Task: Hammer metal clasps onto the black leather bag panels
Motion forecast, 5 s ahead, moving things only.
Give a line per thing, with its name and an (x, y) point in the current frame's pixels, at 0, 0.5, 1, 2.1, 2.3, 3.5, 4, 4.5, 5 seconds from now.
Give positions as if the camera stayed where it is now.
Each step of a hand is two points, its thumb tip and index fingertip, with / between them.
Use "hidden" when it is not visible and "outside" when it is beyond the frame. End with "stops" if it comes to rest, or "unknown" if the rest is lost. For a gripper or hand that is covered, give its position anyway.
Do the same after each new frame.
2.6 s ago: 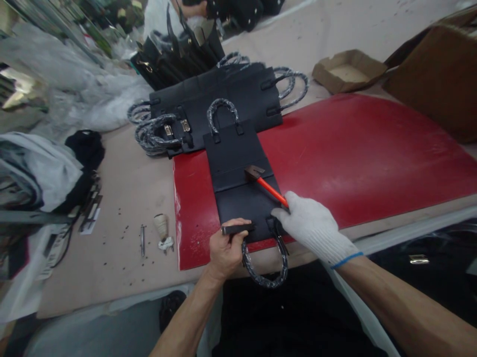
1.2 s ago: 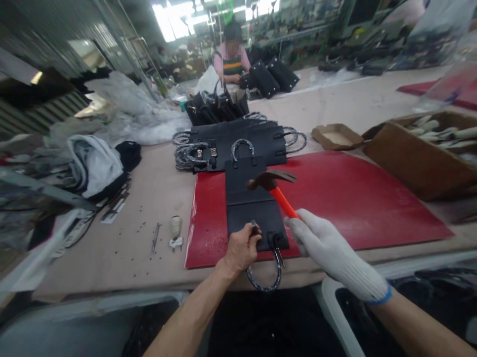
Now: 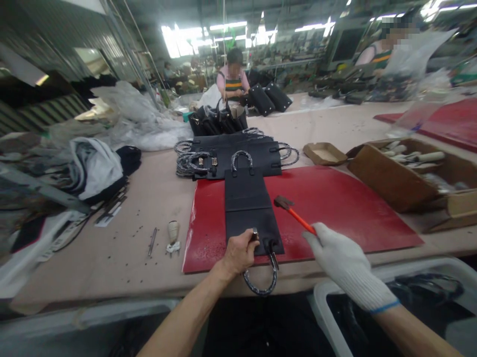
flat dark metal punch: (255, 235) (258, 233) (184, 213) (157, 240) stops
thin round steel punch: (152, 242) (152, 242) (152, 242) (141, 237) (139, 236) (240, 228) (241, 228) (228, 232) (238, 228)
left hand: (254, 241)/(258, 238) (257, 242)/(259, 237) (192, 217)/(192, 217) unknown
right hand: (311, 234)/(315, 240) (270, 236)/(269, 223) (261, 239)/(260, 225) (261, 243)/(259, 227) (262, 241)/(260, 227) (261, 250)/(259, 228) stops

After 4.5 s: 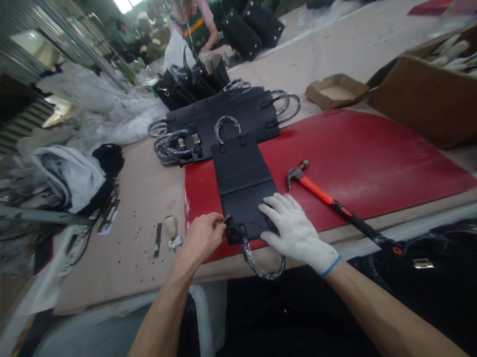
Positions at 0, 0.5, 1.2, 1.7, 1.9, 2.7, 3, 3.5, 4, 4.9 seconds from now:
orange-handled claw hammer: (334, 204) (334, 204) (334, 204) (334, 204) (334, 204) (334, 204) (334, 204) (336, 205) (352, 204) (324, 240)
thin round steel punch: (226, 219) (235, 214) (231, 208) (241, 214) (241, 214) (244, 215) (246, 217) (247, 217) (250, 223) (251, 222)
left hand: (223, 224)/(225, 221) (229, 217)/(232, 219) (237, 211)/(237, 209) (247, 213)/(249, 215) (247, 213)/(250, 215) (250, 214)/(252, 216) (251, 217)/(254, 218) (254, 218)/(257, 222) (255, 221)/(260, 223) (255, 222)/(261, 223)
right hand: (265, 231)/(260, 207) (265, 231)/(261, 208) (265, 231)/(260, 208) (266, 231)/(261, 208) (266, 230)/(261, 208) (267, 230)/(261, 208) (267, 231)/(261, 209) (334, 209)/(337, 193) (339, 200)/(330, 203) (319, 247)/(322, 250)

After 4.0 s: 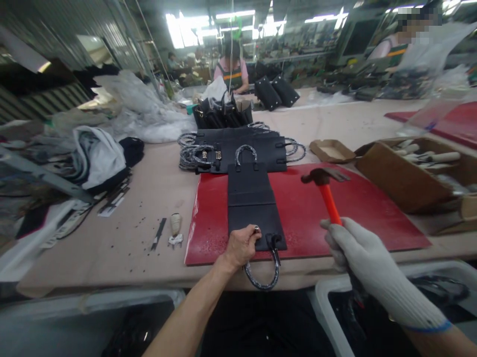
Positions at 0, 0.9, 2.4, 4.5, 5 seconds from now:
orange-handled claw hammer: (338, 227) (317, 247) (320, 225) stops
black leather bag panel with handles: (252, 204) (252, 204) (252, 204) outside hidden
thin round steel punch: (256, 230) (257, 231) hidden (159, 242) (159, 242)
left hand: (257, 233)/(261, 236) (256, 235)/(261, 236) (170, 227)/(167, 234) outside unknown
right hand: (328, 223)/(321, 228) (312, 253)/(313, 260) (273, 237)/(267, 224) outside/(60, 342) (190, 307)/(177, 294)

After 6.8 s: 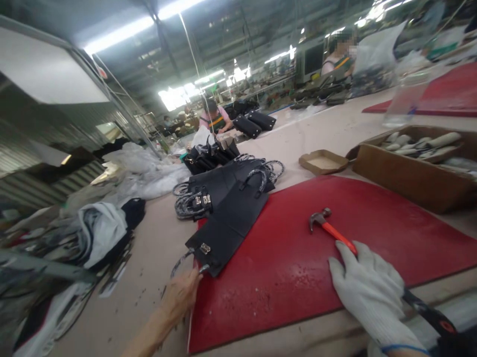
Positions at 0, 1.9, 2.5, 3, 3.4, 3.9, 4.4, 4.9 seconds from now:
black leather bag panel with handles: (230, 222) (260, 245) stops
white tape-wrapped punch: hidden (172, 293) (191, 288) (200, 297) (223, 308) (224, 308) (224, 307) (225, 323)
left hand: (201, 278)/(198, 286) (180, 291)/(173, 298) (199, 291)/(196, 283) (216, 297)/(212, 290) (240, 308)/(234, 299) (240, 308)/(234, 300) (240, 307)/(235, 300) (241, 316)/(237, 308)
right hand: (337, 256)/(343, 245) (326, 255)/(335, 242) stops

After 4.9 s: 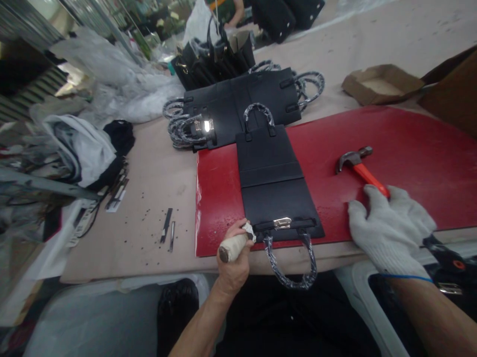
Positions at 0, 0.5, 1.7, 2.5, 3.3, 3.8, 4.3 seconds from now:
orange-handled claw hammer: (385, 193) (385, 193) hidden (410, 250) (376, 261) (426, 255) (345, 264)
white tape-wrapped punch: (236, 245) (238, 233) (253, 215) (242, 215) (248, 220) (255, 216) (256, 217)
left hand: (250, 240)/(247, 234) (253, 232)/(250, 225) (260, 229)/(258, 225) (253, 231)/(256, 220) (256, 229)/(257, 219) (262, 229)/(261, 224) (261, 230)/(259, 230)

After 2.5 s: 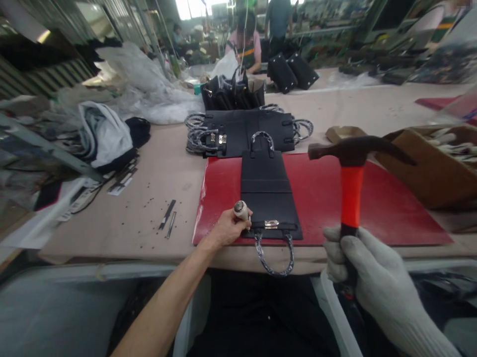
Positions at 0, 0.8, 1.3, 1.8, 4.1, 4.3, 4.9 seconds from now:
orange-handled claw hammer: (350, 230) (336, 253) (351, 228) (312, 238) (339, 218) (344, 214) (346, 220)
white tape-wrapped punch: (241, 211) (245, 216) (251, 214) (252, 214) (251, 218) (251, 218) (243, 220)
right hand: (337, 232)/(329, 234) (325, 250)/(321, 257) (333, 225)/(325, 230) (324, 238)/(326, 245) (330, 219)/(336, 225) (333, 217)/(339, 213) (298, 233)/(294, 216)

